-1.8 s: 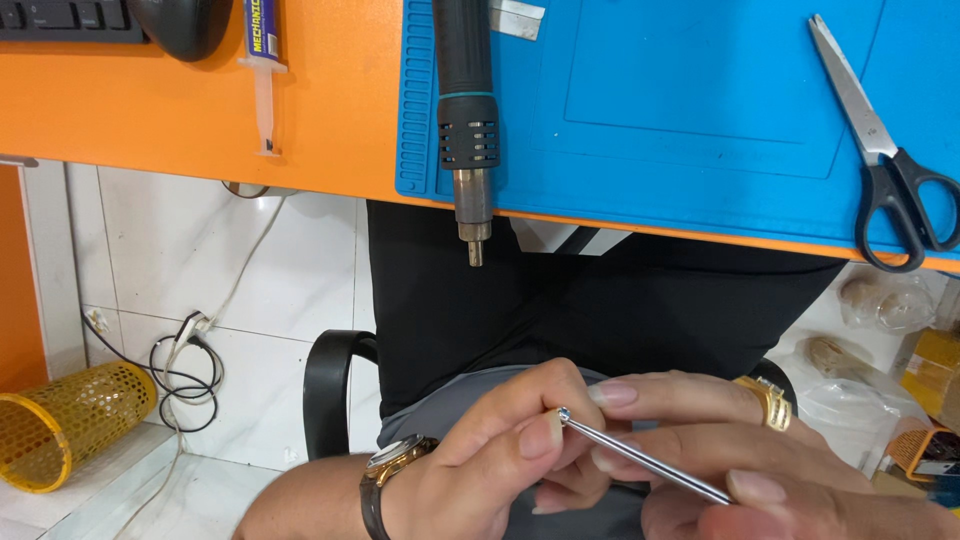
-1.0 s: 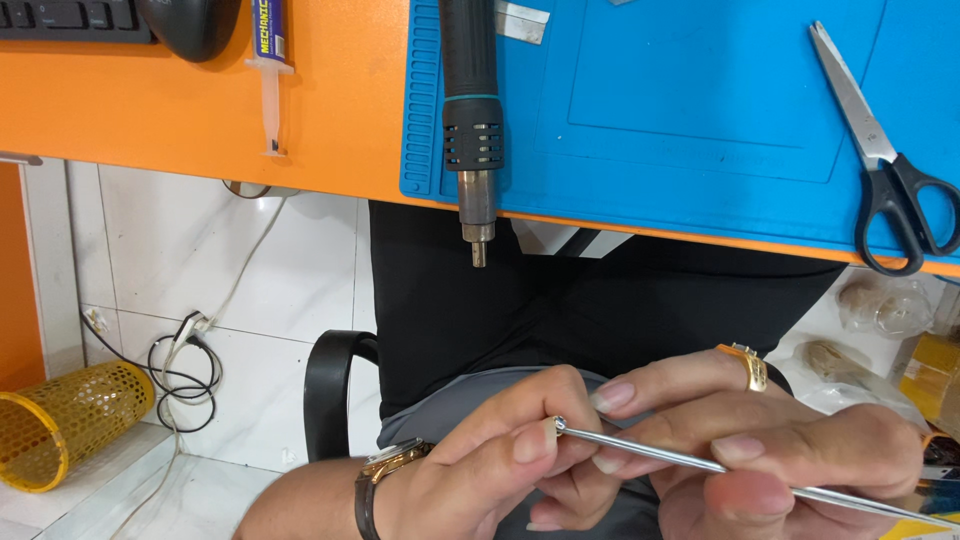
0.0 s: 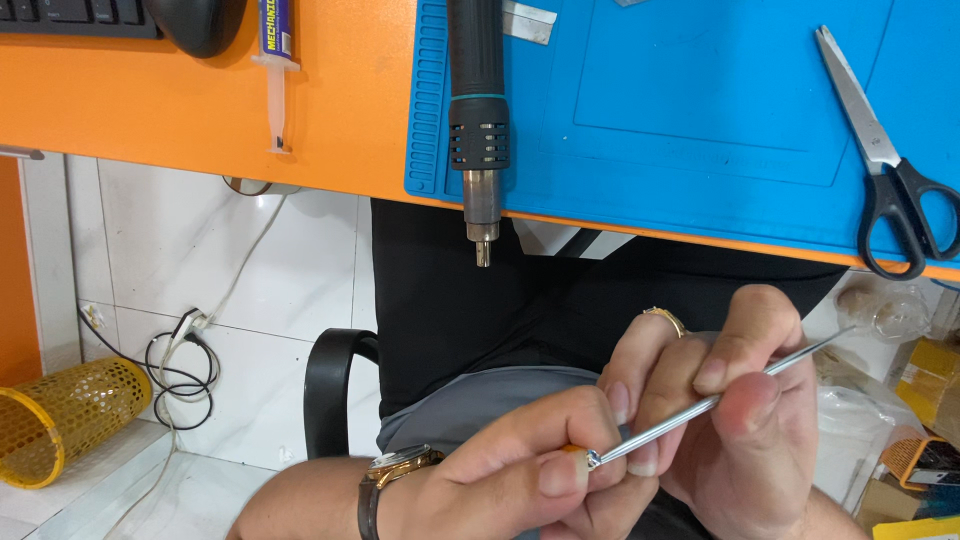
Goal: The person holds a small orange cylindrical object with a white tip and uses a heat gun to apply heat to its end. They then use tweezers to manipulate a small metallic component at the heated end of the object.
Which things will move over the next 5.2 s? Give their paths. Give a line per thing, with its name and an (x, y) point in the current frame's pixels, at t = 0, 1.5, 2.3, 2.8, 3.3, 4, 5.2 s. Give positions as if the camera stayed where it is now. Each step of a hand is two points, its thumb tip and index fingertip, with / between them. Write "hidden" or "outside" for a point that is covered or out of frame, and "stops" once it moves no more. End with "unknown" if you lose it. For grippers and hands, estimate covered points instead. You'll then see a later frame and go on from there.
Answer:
small orange cylinder with white tip: (578, 453) (585, 436) (594, 456) (598, 461) (606, 457) (614, 438) (630, 466)
metal tweezers: (720, 397) (699, 502) (728, 489) (708, 476) (711, 518) (766, 423) (796, 433)
left hand: (572, 467)/(580, 492) (573, 443)/(607, 442) (577, 466)/(613, 447) (578, 468)/(605, 461) (592, 466)/(630, 460) (599, 436)/(609, 482) (631, 468)/(611, 464)
right hand: (755, 391)/(720, 390) (699, 510)/(669, 447) (793, 526)/(721, 518) (758, 501)/(726, 477) outside/(729, 508) (631, 435)/(603, 414) (669, 497)/(642, 472)

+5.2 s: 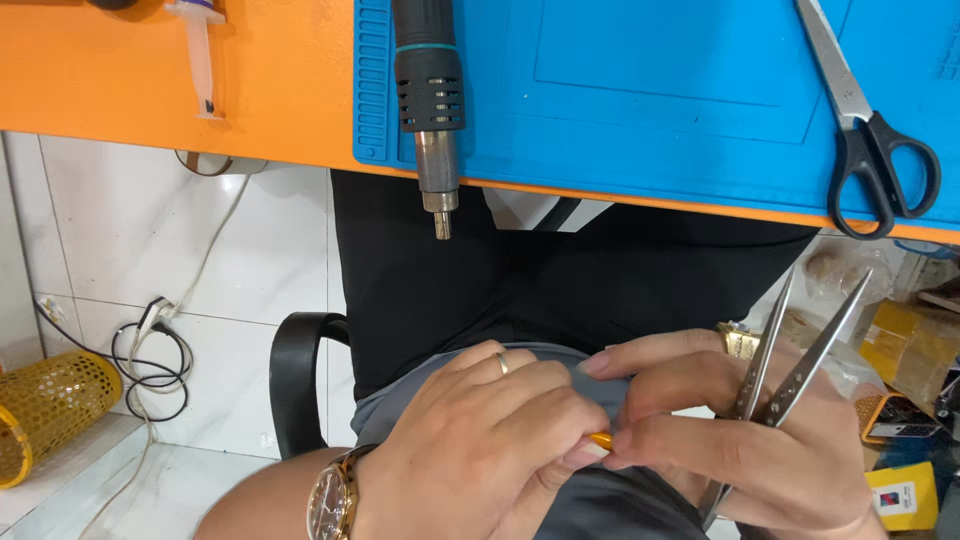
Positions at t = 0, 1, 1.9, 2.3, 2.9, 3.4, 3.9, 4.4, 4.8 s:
small orange cylinder with white tip: (598, 440) (593, 429) (616, 486) (611, 492) (572, 452) (579, 443) (583, 443) (582, 441) (578, 432)
metal tweezers: (765, 397) (709, 371) (756, 426) (764, 421) (788, 431) (788, 416) (777, 400) (757, 388) (742, 376)
left hand: (599, 442)/(580, 437) (575, 431)/(585, 439) (599, 490)/(593, 466) (592, 489)/(581, 477) (564, 457)/(563, 459) (565, 452)/(564, 447) (566, 452)/(560, 448) (572, 447)/(548, 451) (562, 440)/(569, 445)
right hand: (637, 470)/(610, 444) (620, 426)/(632, 419) (581, 538)/(663, 471) (706, 470)/(684, 463) (607, 479)/(644, 484) (650, 485)/(656, 490) (658, 488)/(675, 510) (603, 453)/(663, 497) (593, 432)/(624, 455)

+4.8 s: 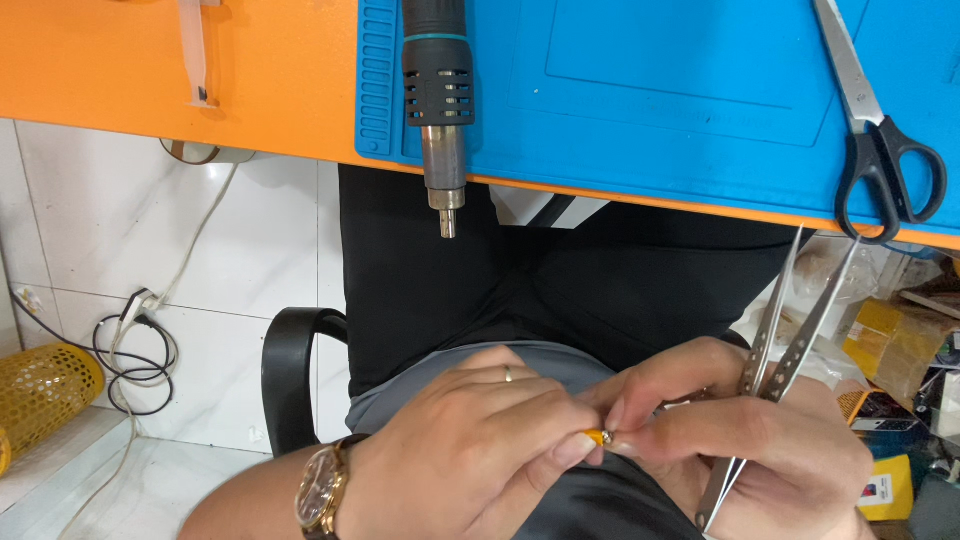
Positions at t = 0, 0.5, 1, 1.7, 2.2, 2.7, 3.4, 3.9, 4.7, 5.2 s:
small orange cylinder with white tip: (593, 436) (598, 437) (595, 430) (594, 431) (559, 381) (555, 372) (558, 371) (561, 376) (553, 356) (554, 354)
metal tweezers: (763, 382) (731, 358) (717, 354) (719, 355) (788, 426) (714, 462) (665, 425) (674, 429) (614, 419) (612, 415)
left hand: (577, 445)/(581, 449) (579, 432)/(596, 469) (575, 426)/(598, 462) (575, 423)/(596, 468) (539, 387)/(582, 402) (546, 393)/(587, 414) (555, 391)/(586, 388) (557, 399)/(596, 384) (544, 376)/(579, 370) (544, 376)/(577, 371)
right hand: (610, 438)/(639, 460) (617, 432)/(600, 422) (609, 421)/(590, 410) (613, 423)/(596, 409) (891, 526)/(782, 346) (735, 479)/(682, 398) (696, 438)/(618, 368) (700, 458)/(632, 371) (598, 482)/(604, 408) (600, 478)/(606, 413)

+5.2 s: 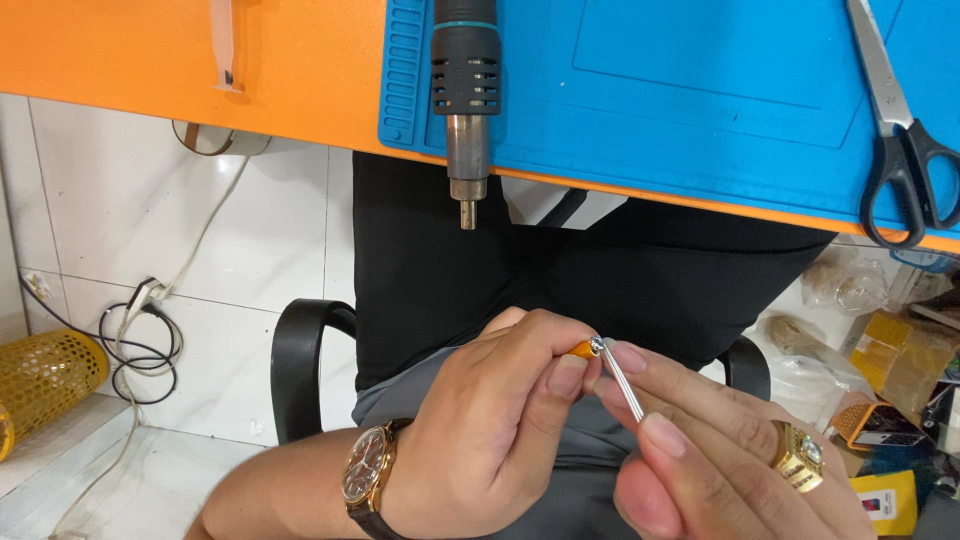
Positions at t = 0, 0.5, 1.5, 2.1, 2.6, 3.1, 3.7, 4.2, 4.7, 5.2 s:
small orange cylinder with white tip: (581, 349) (601, 376) (608, 389) (602, 387) (601, 400) (611, 416) (619, 442) (608, 425) (611, 431) (608, 432)
metal tweezers: (638, 413) (690, 409) (697, 443) (684, 452) (778, 450) (718, 454) (800, 446) (801, 457) (833, 424) (818, 436)
left hand: (572, 370)/(602, 368) (587, 385)/(601, 420) (595, 391)/(602, 448) (586, 390)/(608, 447) (590, 400)/(602, 454) (599, 412)/(590, 474) (609, 438)/(615, 490) (593, 420)/(601, 476) (596, 441)/(612, 445) (594, 439)/(600, 451)
right hand: (623, 476)/(633, 410) (562, 423)/(563, 318) (723, 421)/(650, 371) (698, 451)/(632, 392) (790, 489)/(754, 410) (744, 514)/(763, 474) (877, 485)/(788, 437) (882, 504)/(792, 429) (694, 512)/(656, 424) (633, 475)/(675, 478)

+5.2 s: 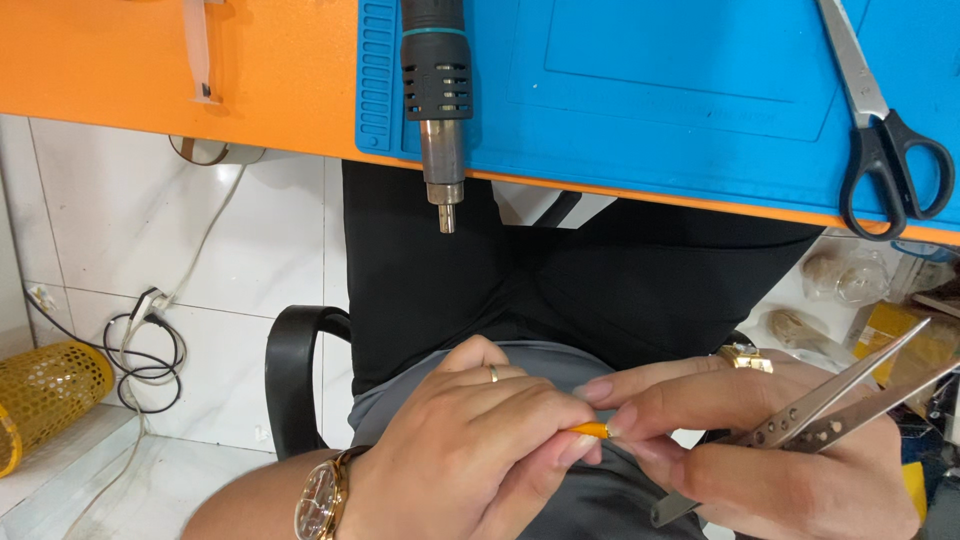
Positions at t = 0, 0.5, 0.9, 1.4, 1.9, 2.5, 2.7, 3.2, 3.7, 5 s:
small orange cylinder with white tip: (590, 429) (574, 424) (534, 384) (463, 280) (465, 256) (469, 252) (469, 253) (475, 272) (527, 392) (481, 275)
metal tweezers: (795, 428) (783, 411) (716, 367) (579, 267) (577, 246) (580, 242) (581, 242) (593, 271) (705, 429) (586, 263)
left hand: (574, 435)/(582, 447) (549, 428)/(559, 441) (516, 393)/(535, 395) (447, 284)/(470, 314) (448, 256)/(473, 291) (449, 254)/(476, 288) (450, 255)/(478, 289) (454, 273)/(480, 303) (495, 382)/(515, 386) (468, 277)/(483, 321)
right hand: (616, 471)/(655, 473) (661, 476)/(672, 486) (575, 408)/(638, 433) (485, 293)/(531, 317) (486, 273)/(531, 293) (487, 268)/(537, 289) (485, 269)/(535, 293) (501, 285)/(545, 316) (609, 427)/(567, 395) (506, 266)/(538, 306)

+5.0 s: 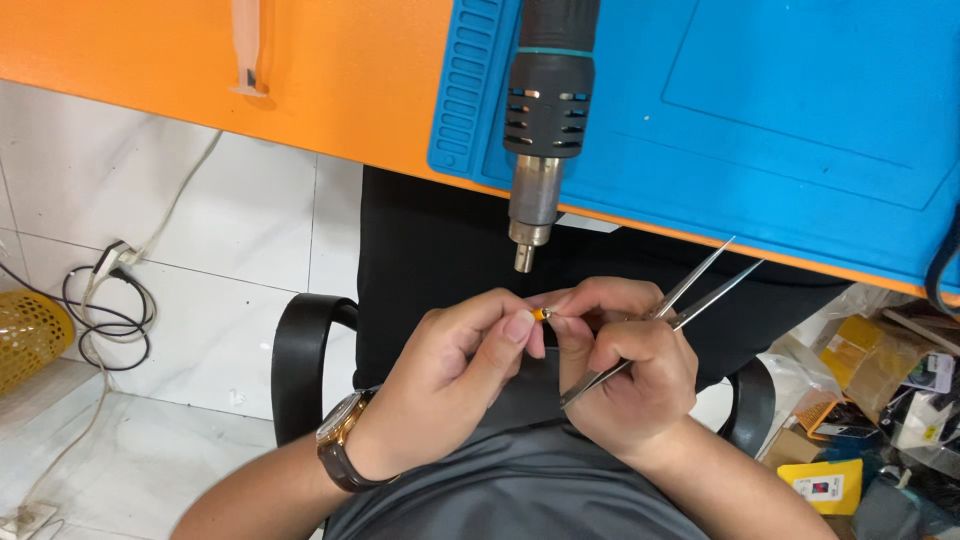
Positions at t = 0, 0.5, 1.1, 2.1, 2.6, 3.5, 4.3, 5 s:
small orange cylinder with white tip: (537, 315) (522, 293) (533, 317) outside outside (661, 472) stops
metal tweezers: (660, 321) (646, 313) (668, 356) outside outside (813, 452) stops
left hand: (524, 319)/(530, 360) (504, 297)/(518, 342) (516, 318)/(535, 339) outside/(687, 537) outside/(691, 539) (656, 481)/(646, 463) (655, 484)/(652, 469) (652, 481)/(655, 467)
right hand: (569, 312)/(599, 358) (545, 301)/(577, 347) (588, 383)/(553, 326) outside outside (700, 467)/(762, 523) stops

